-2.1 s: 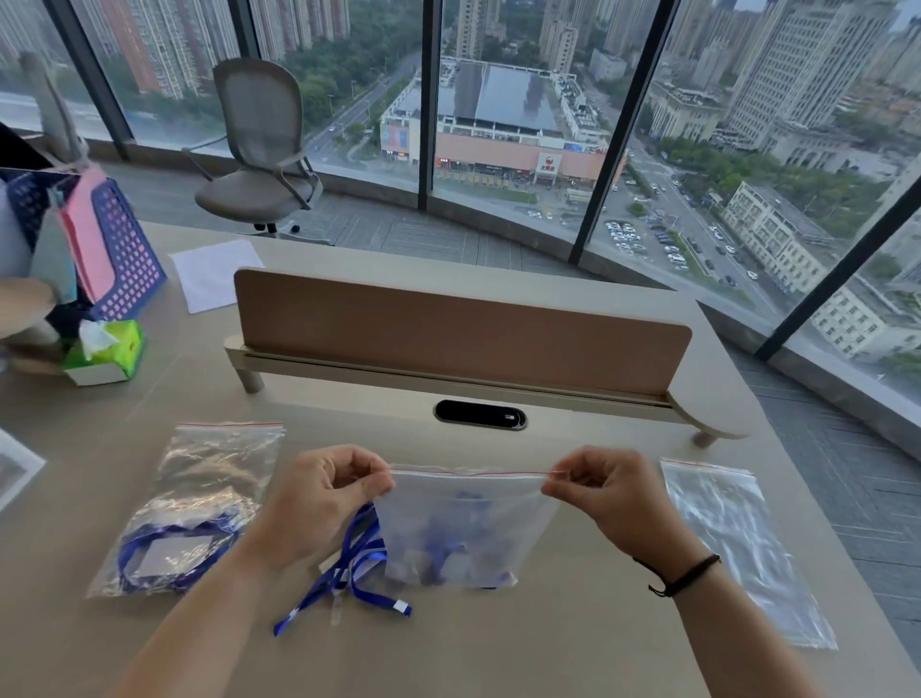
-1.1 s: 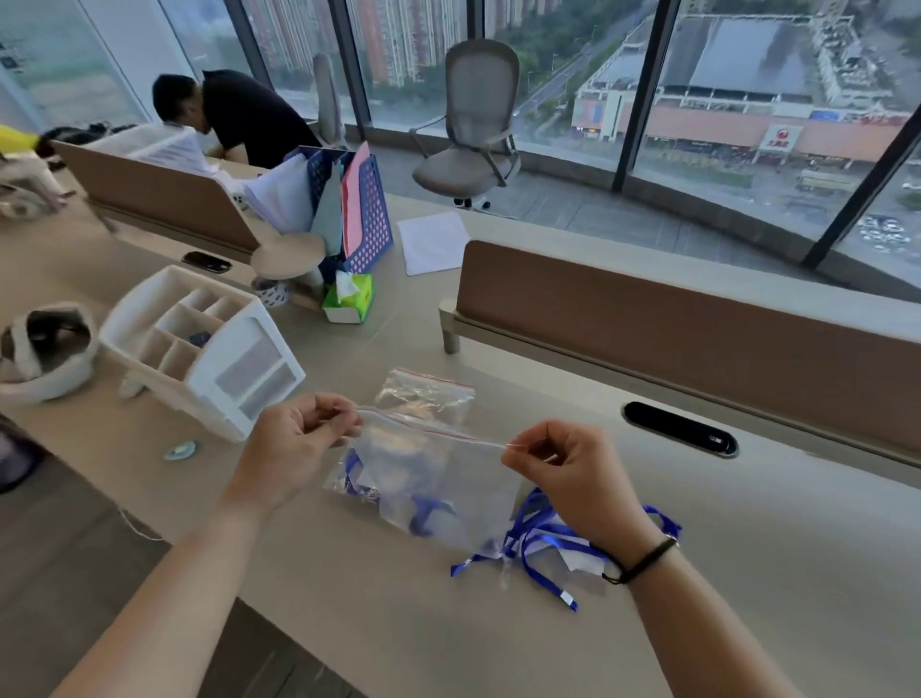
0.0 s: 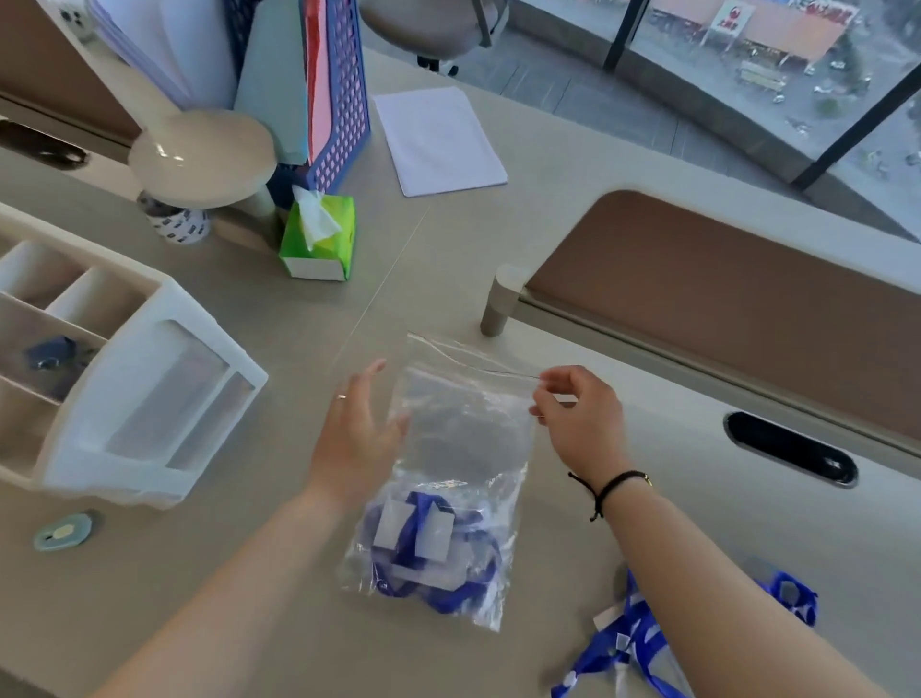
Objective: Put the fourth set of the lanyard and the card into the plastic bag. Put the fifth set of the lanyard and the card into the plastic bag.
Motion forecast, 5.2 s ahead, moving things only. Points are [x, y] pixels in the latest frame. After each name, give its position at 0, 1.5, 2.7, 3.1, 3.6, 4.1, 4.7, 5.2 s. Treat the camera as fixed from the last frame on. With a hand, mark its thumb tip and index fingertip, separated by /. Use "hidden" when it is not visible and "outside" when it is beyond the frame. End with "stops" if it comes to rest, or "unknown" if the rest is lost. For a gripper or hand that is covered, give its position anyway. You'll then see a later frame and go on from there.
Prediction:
blue lanyard: [655, 655] [655, 655] [655, 655] [655, 655] [731, 668] [757, 693] outside outside
left hand: [405, 410]/[384, 362] [495, 525]/[491, 477] outside outside outside outside outside outside
right hand: [542, 389]/[542, 379] [522, 543]/[535, 495] outside outside outside outside outside outside

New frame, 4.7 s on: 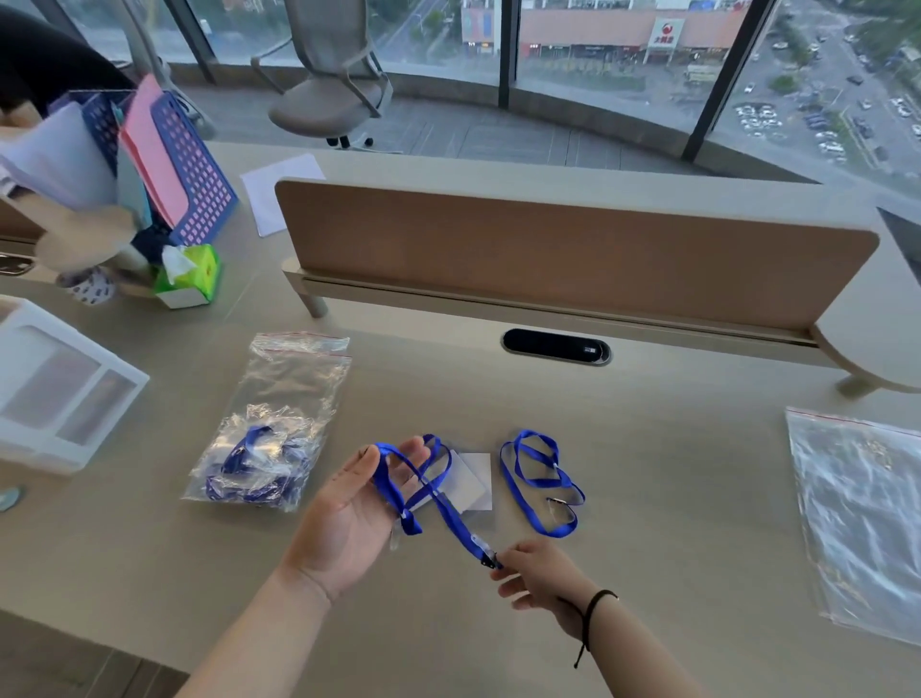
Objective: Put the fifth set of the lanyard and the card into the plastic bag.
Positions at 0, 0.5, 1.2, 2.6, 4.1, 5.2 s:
blue lanyard: [432, 496] [454, 519] [415, 555] [491, 528] [769, 496] [773, 488]
white card in clear holder: [463, 482] [463, 482] [463, 479] [510, 494] [823, 466] [830, 454]
clear zip bag with red seal: [863, 518] [863, 518] [863, 518] [863, 518] [863, 518] [867, 545]
left hand: [385, 443]/[402, 452] [454, 515]/[451, 541] [410, 513]/[407, 500] [482, 460]/[518, 461] [813, 458]/[823, 451] [819, 441]/[832, 438]
right hand: [502, 563]/[495, 574] [454, 525]/[449, 540] [455, 493]/[487, 475] [519, 524]/[530, 524] [895, 465]/[891, 458] [862, 444]/[868, 452]

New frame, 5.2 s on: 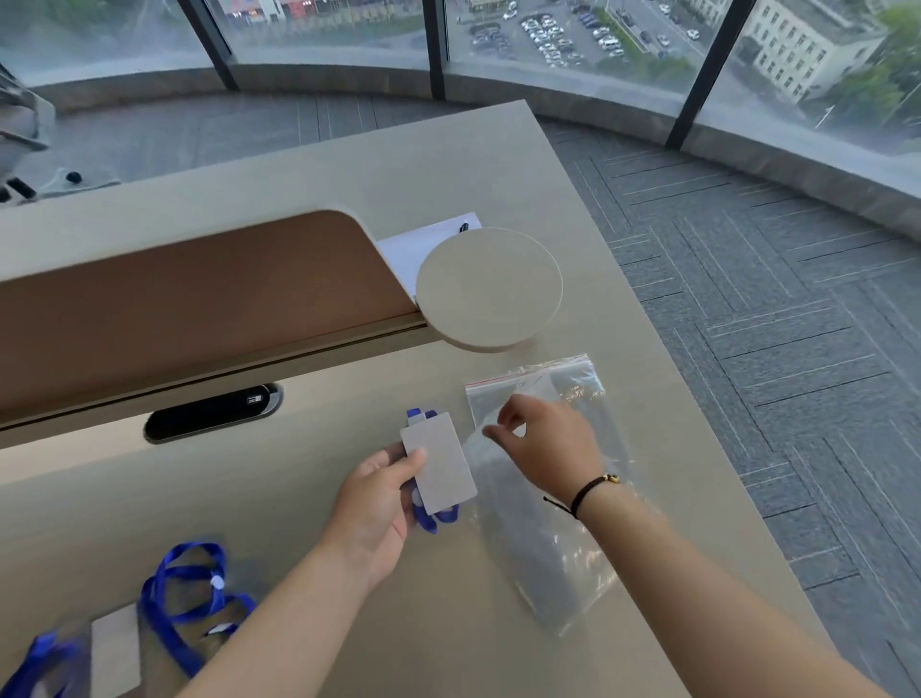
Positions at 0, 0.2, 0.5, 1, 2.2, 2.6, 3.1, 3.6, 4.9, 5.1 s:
blue lanyard: [426, 508] [394, 545] [336, 616] [199, 695] [236, 657] [217, 674] [164, 692] outside outside outside
white card in clear holder: [440, 462] [395, 500] [282, 592] outside hidden outside outside hidden hidden hidden
clear zip bag with red seal: [544, 511] [534, 508] [451, 572] [256, 671] outside outside outside outside outside outside
left hand: [420, 457]/[436, 443] [372, 494]/[394, 480] [253, 595]/[296, 561] outside/[73, 677] outside outside outside outside outside unknown
right hand: [487, 424]/[501, 426] [460, 478]/[452, 469] [354, 599]/[327, 579] outside/[142, 689] outside/[49, 683] outside/[69, 676] outside/[160, 660] outside outside outside

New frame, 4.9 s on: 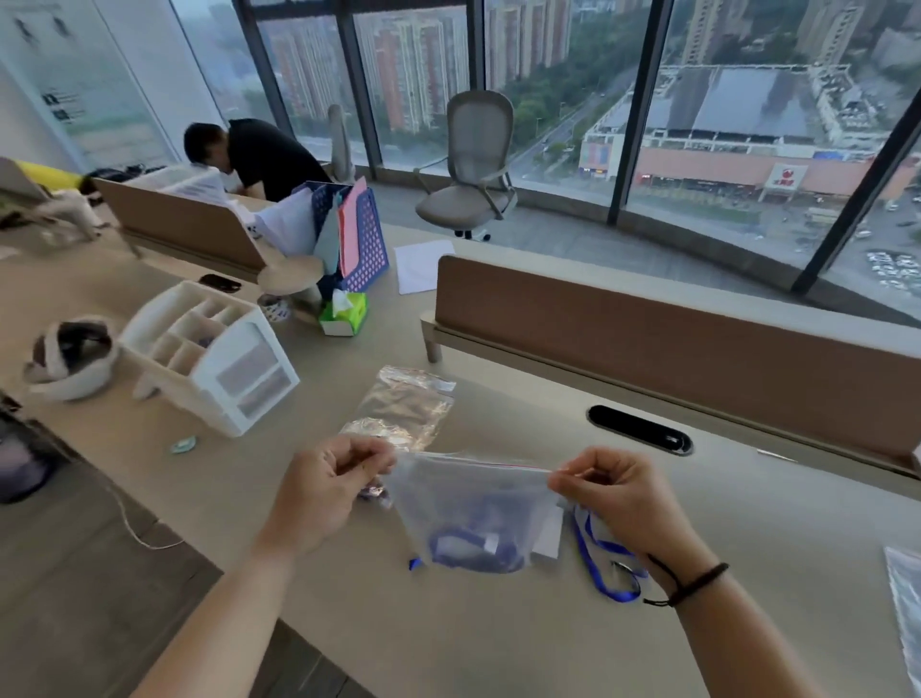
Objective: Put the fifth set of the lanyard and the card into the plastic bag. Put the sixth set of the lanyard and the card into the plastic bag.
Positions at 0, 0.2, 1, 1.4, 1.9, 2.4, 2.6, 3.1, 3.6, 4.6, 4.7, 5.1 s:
blue lanyard: [475, 550] [401, 539] [316, 437] [346, 449] [370, 459] [370, 457] stops
clear zip bag with red seal: [472, 512] [404, 496] [342, 414] [371, 417] [387, 434] stops
blue lanyard: [417, 563] [417, 563] [417, 563] [417, 563] [417, 563] [417, 563] [417, 563] [417, 563] [417, 563] [493, 587] [491, 591] [482, 605]
left hand: [385, 459]/[391, 455] [329, 436]/[333, 429] [317, 356]/[316, 350] [351, 355]/[350, 347] [341, 431]/[340, 437] [328, 440]/[326, 440] [345, 420]/[350, 414] [376, 443]/[379, 433] [377, 440]/[383, 422] [465, 548]/[469, 529] [462, 548]/[466, 537] [455, 548]/[464, 547]
right hand: [550, 482]/[560, 488] [481, 463]/[488, 466] [406, 391]/[406, 392] [433, 375]/[435, 374] [448, 381]/[450, 379] [439, 382]/[443, 382] [405, 391]/[423, 378] [383, 436]/[398, 415] [399, 442]/[419, 422] [507, 569]/[503, 544] [512, 562]/[506, 553] [516, 552]/[523, 538]

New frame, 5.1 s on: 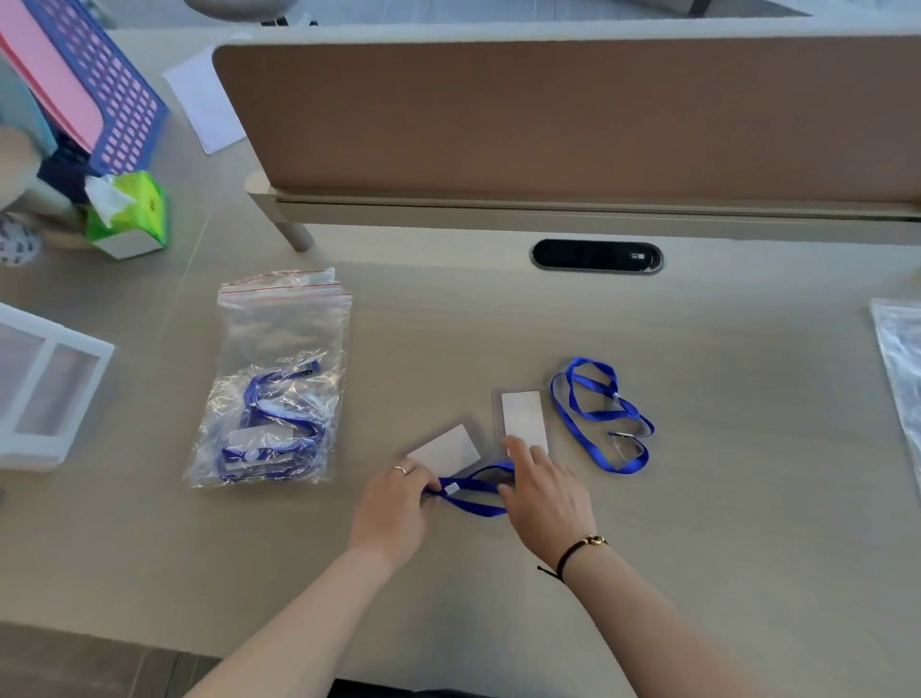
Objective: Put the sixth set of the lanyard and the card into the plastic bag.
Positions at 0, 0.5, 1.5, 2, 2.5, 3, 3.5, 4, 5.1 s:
blue lanyard: [469, 491] [483, 482] [421, 499] [403, 488] [381, 505] [430, 493] [522, 499] [658, 479] outside
white card in clear holder: [445, 453] [445, 453] [445, 453] [445, 453] [442, 480] [483, 459] [556, 466] [674, 441] [894, 357]
left hand: [429, 496]/[438, 489] [406, 496]/[417, 482] [436, 455]/[425, 477] [426, 495]/[433, 481] [395, 500]/[404, 489] [448, 491]/[449, 471] [510, 416]/[579, 447] [672, 438]/[694, 429] [910, 359]/[914, 345]
right hand: [506, 477]/[507, 456] [556, 459]/[549, 466] [443, 473]/[429, 476] [444, 457]/[424, 445] [461, 483]/[463, 430] [501, 483]/[515, 480] [562, 512]/[577, 519] [688, 482]/[717, 472] outside

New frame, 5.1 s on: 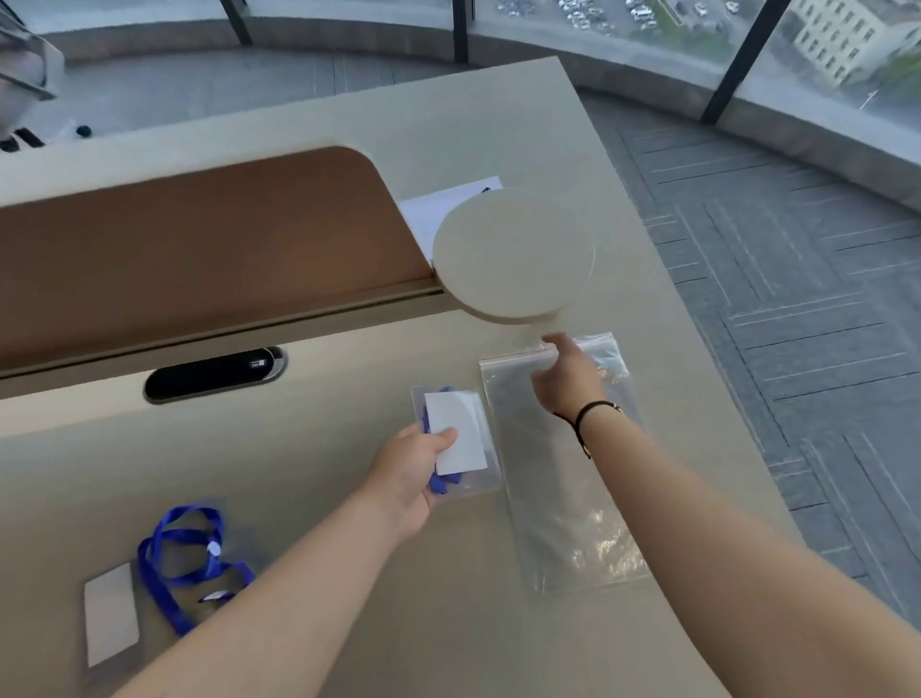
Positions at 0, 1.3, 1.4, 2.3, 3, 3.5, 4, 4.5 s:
blue lanyard: [440, 475] [415, 484] [410, 484] [415, 474] [229, 651] outside outside outside
white card in clear holder: [456, 432] [431, 439] [426, 438] [432, 428] [269, 583] outside outside hidden
clear zip bag with red seal: [561, 468] [573, 477] [572, 477] [564, 496] [397, 599] outside outside outside
left hand: [454, 437]/[460, 419] [426, 441]/[429, 413] [422, 442]/[426, 414] [429, 435]/[434, 415] [266, 589]/[300, 547] outside outside outside
right hand: [546, 371]/[543, 338] [558, 357]/[546, 361] [559, 359]/[546, 358] [539, 369]/[534, 372] [339, 583]/[353, 585] outside outside outside

